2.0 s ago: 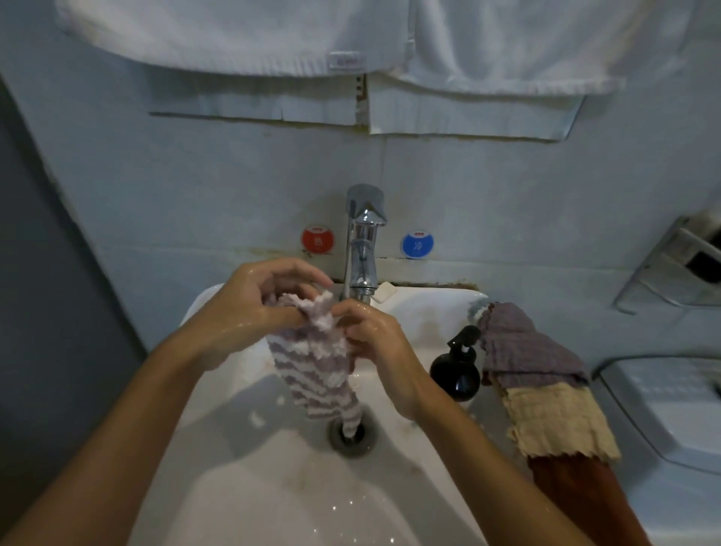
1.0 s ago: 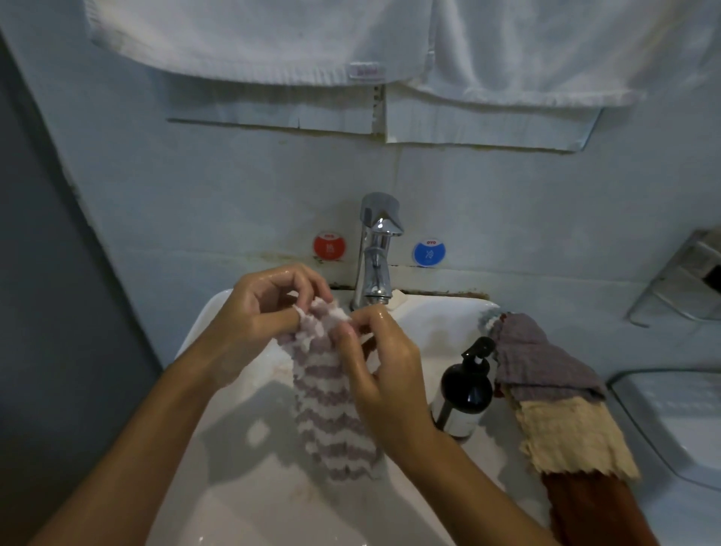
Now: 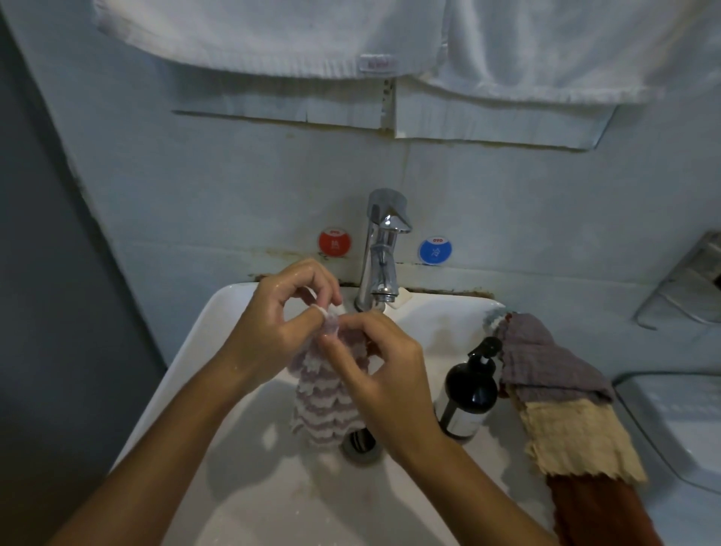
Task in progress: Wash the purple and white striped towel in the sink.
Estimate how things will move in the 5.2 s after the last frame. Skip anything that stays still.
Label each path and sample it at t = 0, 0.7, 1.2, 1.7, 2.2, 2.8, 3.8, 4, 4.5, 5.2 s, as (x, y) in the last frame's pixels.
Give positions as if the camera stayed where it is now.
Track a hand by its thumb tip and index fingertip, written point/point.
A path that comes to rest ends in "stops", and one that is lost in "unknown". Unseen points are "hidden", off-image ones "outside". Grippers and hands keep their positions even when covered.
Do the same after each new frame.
purple and white striped towel: (327, 388) (352, 359) (350, 366) (328, 376) (332, 367) (327, 372) (307, 390) (304, 395) (291, 390) (326, 377)
left hand: (331, 310)/(323, 313) (318, 299)/(320, 301) (299, 313)/(299, 309) (288, 320)/(278, 315) (288, 327)/(283, 329) (292, 334)/(279, 334) (284, 308)/(281, 301) (284, 322)/(314, 332) (243, 300)/(284, 307) (299, 357)/(271, 294)
right hand: (326, 333)/(328, 324) (378, 311)/(372, 323) (372, 316)/(363, 316) (370, 322)/(343, 318) (362, 309)/(355, 313) (363, 312)/(349, 315) (361, 311)/(349, 308) (356, 313)/(346, 320) (313, 335)/(306, 355) (342, 332)/(332, 332)

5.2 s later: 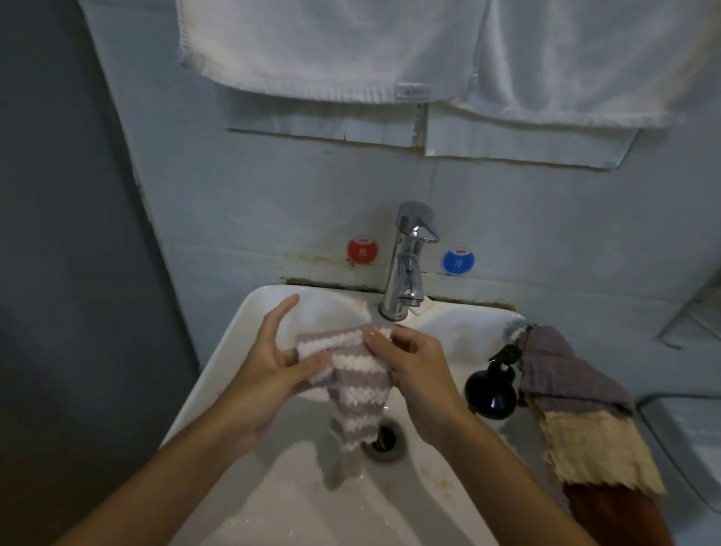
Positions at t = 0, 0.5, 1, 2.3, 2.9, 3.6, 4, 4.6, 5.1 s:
purple and white striped towel: (354, 374) (354, 373) (347, 373) (354, 360) (353, 364) (347, 378) (353, 367) (365, 397) (368, 392)
left hand: (330, 353)/(306, 294) (336, 338)/(337, 313) (329, 342)/(335, 321) (331, 347)/(327, 333) (326, 338)/(325, 333) (334, 365)/(348, 354) (330, 346)/(342, 332) (351, 404)/(352, 395) (354, 410)/(366, 408)
right hand: (369, 333)/(359, 333) (369, 339)/(379, 318) (363, 351)/(370, 343) (383, 343)/(377, 315) (401, 377)/(382, 377) (339, 407)/(358, 397) (358, 389)/(370, 401) (357, 389)/(369, 398) (369, 423)/(385, 408)

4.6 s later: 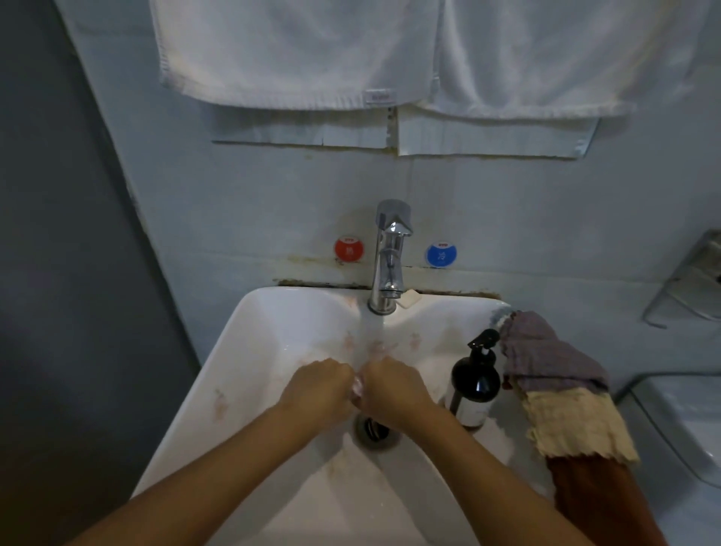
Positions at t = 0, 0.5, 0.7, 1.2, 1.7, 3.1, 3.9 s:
purple and white striped towel: (357, 388) (359, 383) (347, 381) (355, 382) (359, 375) (361, 347) (354, 358)
left hand: (344, 395)/(345, 388) (346, 401)/(357, 397) (337, 399)/(340, 377) (329, 385)/(335, 370) (365, 397)/(357, 392) (328, 327)/(347, 331) (334, 324)/(341, 340)
right hand: (348, 380)/(361, 389) (363, 413)/(376, 398) (355, 382)/(359, 376) (354, 390)/(364, 398) (372, 392)/(376, 382) (386, 324)/(370, 334) (378, 323)/(372, 336)

